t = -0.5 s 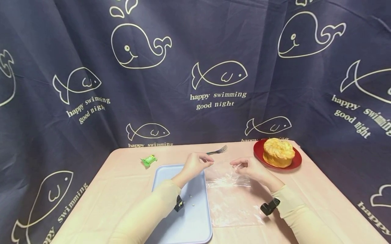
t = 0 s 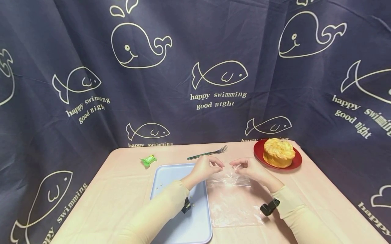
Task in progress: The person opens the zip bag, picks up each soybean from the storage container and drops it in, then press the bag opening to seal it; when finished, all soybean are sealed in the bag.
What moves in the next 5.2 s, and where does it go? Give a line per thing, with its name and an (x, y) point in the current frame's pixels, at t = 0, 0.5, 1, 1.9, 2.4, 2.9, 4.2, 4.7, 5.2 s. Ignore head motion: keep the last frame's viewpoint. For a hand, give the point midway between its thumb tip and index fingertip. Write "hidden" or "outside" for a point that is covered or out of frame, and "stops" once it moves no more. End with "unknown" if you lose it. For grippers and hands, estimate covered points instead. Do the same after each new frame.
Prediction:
soybean: (161, 185) (161, 185) (161, 185) (162, 183) (183, 172) (218, 165) hidden hidden hidden
left hand: (226, 169) (214, 164) (178, 168) (165, 183) (186, 173) (221, 166) (202, 167) (175, 174) (164, 185)

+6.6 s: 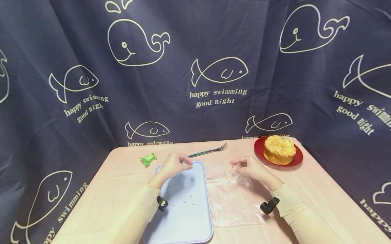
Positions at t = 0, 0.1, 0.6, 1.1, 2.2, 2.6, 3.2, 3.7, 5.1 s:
soybean: (192, 165) (200, 164) (220, 167) hidden hidden hidden hidden hidden hidden
soybean: (191, 195) (191, 195) (191, 195) (191, 195) (193, 195) (206, 170) (221, 169) hidden hidden
left hand: (195, 167) (203, 165) (224, 167) (211, 164) (197, 194) (210, 172) (225, 169) (209, 167) (175, 191)

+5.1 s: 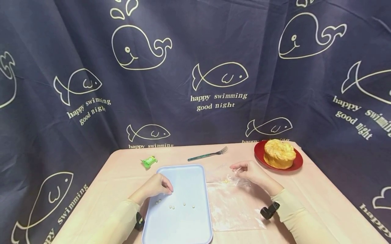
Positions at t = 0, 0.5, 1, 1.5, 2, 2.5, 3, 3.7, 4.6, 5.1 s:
soybean: (172, 192) (176, 183) (201, 169) (219, 170) hidden hidden hidden hidden hidden hidden
soybean: (193, 207) (193, 207) (193, 207) (193, 207) (193, 207) (193, 207) (193, 207) (197, 198) (216, 169) hidden
left hand: (175, 193) (180, 183) (204, 169) (223, 171) (221, 171) (205, 183) (197, 205) (200, 198) (220, 169) (217, 169)

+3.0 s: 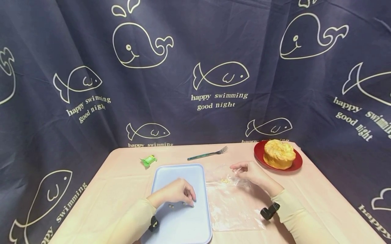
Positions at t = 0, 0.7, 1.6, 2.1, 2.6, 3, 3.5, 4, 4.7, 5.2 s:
soybean: (193, 206) (197, 198) (217, 168) hidden hidden hidden hidden hidden hidden hidden
soybean: (184, 203) (184, 203) (184, 203) (184, 203) (184, 203) (184, 203) (185, 204) (189, 198) (220, 170) (223, 172)
left hand: (197, 204) (200, 198) (220, 169) (217, 169) (197, 185) (188, 198) (190, 205) (193, 198) (223, 171) (226, 171)

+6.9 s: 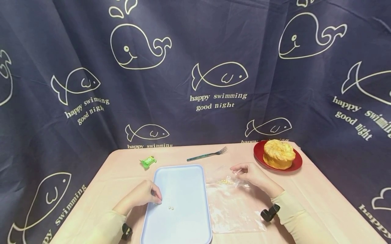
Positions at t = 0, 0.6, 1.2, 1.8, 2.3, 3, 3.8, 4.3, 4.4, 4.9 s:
soybean: (160, 202) (172, 189) (201, 176) (222, 175) hidden hidden hidden hidden hidden hidden
soybean: (172, 209) (172, 209) (172, 209) (172, 209) (172, 209) (173, 212) (185, 194) (213, 172) (217, 172) hidden
left hand: (164, 202) (176, 189) (204, 176) (226, 175) (202, 178) (178, 210) (188, 195) (217, 173) (220, 173) (203, 170)

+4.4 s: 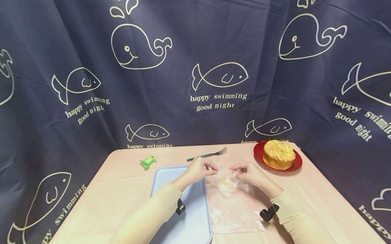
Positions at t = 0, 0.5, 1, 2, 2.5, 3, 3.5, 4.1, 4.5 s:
soybean: (169, 208) (169, 208) (169, 208) (169, 208) (183, 187) (213, 172) hidden hidden hidden
left hand: (220, 173) (203, 170) (172, 195) (173, 209) (187, 189) (216, 172) (218, 171) (181, 186) (163, 198)

